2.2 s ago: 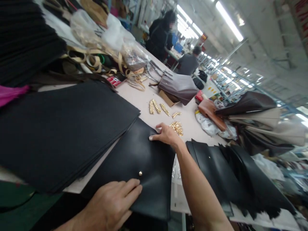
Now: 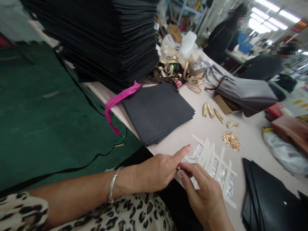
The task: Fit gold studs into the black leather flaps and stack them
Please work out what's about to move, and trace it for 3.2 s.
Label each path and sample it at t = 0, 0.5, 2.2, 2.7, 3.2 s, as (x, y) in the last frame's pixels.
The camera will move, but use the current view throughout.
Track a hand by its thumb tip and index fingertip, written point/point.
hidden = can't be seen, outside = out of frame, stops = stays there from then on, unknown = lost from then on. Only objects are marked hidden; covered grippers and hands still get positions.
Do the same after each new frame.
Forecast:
black leather flap: (158, 112) (158, 112) (158, 112) (158, 112) (158, 136)
gold stud post: hidden hidden hidden (155, 118) (162, 134)
left hand: (176, 172)/(189, 147) (180, 179)/(191, 155) (146, 161)/(161, 151) (127, 122)/(127, 124) (144, 136)/(144, 132)
right hand: (184, 174)/(178, 167) (186, 177)/(181, 169) (160, 148)/(155, 149) (158, 118)/(155, 119) (163, 134)/(162, 134)

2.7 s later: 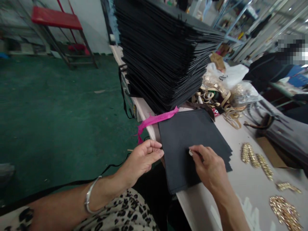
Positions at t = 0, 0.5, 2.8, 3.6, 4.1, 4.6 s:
black leather flap: (193, 148) (188, 172) (219, 224) outside outside (231, 227)
gold stud post: (190, 150) (194, 172) hidden hidden hidden hidden
left hand: (164, 151)/(161, 149) (181, 177)/(178, 167) outside outside outside outside
right hand: (193, 152)/(189, 151) (196, 175)/(193, 172) (284, 220)/(274, 214) outside outside outside

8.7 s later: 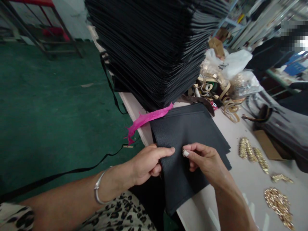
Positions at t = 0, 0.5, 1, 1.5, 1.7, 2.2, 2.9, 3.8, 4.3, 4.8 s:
black leather flap: (188, 159) (182, 157) (222, 216) (206, 206) (207, 207) (216, 217) (219, 216) (208, 214) (208, 210) outside
gold stud cap: hidden hidden hidden hidden hidden hidden (219, 228) (213, 225) (208, 222) outside
gold stud post: (184, 151) (194, 165) hidden hidden hidden hidden hidden hidden hidden hidden
left hand: (179, 150)/(168, 160) (191, 175)/(190, 170) outside outside outside outside outside outside outside outside
right hand: (182, 150)/(183, 150) (195, 163)/(200, 163) outside/(264, 225) (278, 212)/(267, 201) (272, 204)/(264, 203) (273, 203)/(266, 200) outside (241, 187)/(243, 181) (258, 203)/(266, 209) unknown

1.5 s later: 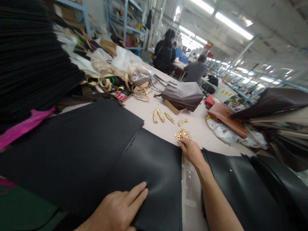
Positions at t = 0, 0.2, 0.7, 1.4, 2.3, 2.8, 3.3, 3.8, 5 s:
black leather flap: (144, 180) (148, 180) (153, 181) (154, 178) (150, 184) (149, 181) (243, 189) (229, 185) (229, 185)
gold stud cap: hidden hidden hidden (154, 187) (153, 188) (148, 190) (227, 160) (227, 178) (227, 178)
left hand: (118, 224)/(146, 191) (123, 224)/(147, 192) (139, 229)/(148, 196) (141, 225)/(146, 200) (138, 230)/(147, 205) (133, 226)/(147, 210) (133, 209)/(146, 194) (132, 220)/(141, 174) (127, 207)/(129, 212)
right hand: (182, 144)/(178, 142) (180, 142)/(178, 145) (179, 141)/(178, 142) (148, 187)/(147, 191) (155, 146)/(159, 140) (162, 148)/(169, 148) (285, 203)/(295, 211) unknown

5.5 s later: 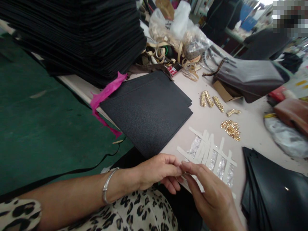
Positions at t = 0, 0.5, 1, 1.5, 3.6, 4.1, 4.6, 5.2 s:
black leather flap: (149, 116) (149, 116) (149, 116) (149, 116) (192, 155) (192, 152) (186, 151) (194, 150)
gold stud post: hidden hidden (159, 168) (153, 116) hidden hidden hidden hidden
left hand: (185, 174)/(183, 175) (177, 178)/(181, 175) (154, 177)/(162, 169) (120, 133)/(118, 140) (174, 178)/(194, 163) (176, 179)/(196, 165) (172, 179)/(191, 164) (186, 188)/(192, 168)
right hand: (190, 176)/(182, 165) (189, 179)/(174, 166) (161, 169)/(156, 169) (152, 117)/(153, 116) (244, 150)/(236, 143) (222, 127)/(219, 129) (220, 122)/(221, 122) (196, 162)/(192, 162)

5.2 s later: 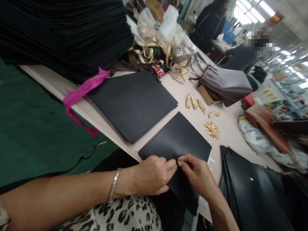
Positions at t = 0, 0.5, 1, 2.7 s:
black leather flap: (178, 151) (177, 151) (176, 149) (260, 200)
gold stud cap: (178, 160) (177, 160) (177, 159) (256, 194)
left hand: (168, 188)/(175, 169) (169, 188)/(175, 168) (168, 187)/(175, 170) (165, 173)/(176, 154)
right hand: (179, 162)/(176, 162) (178, 160)/(177, 164) (180, 160)/(180, 162) (211, 198)/(211, 184)

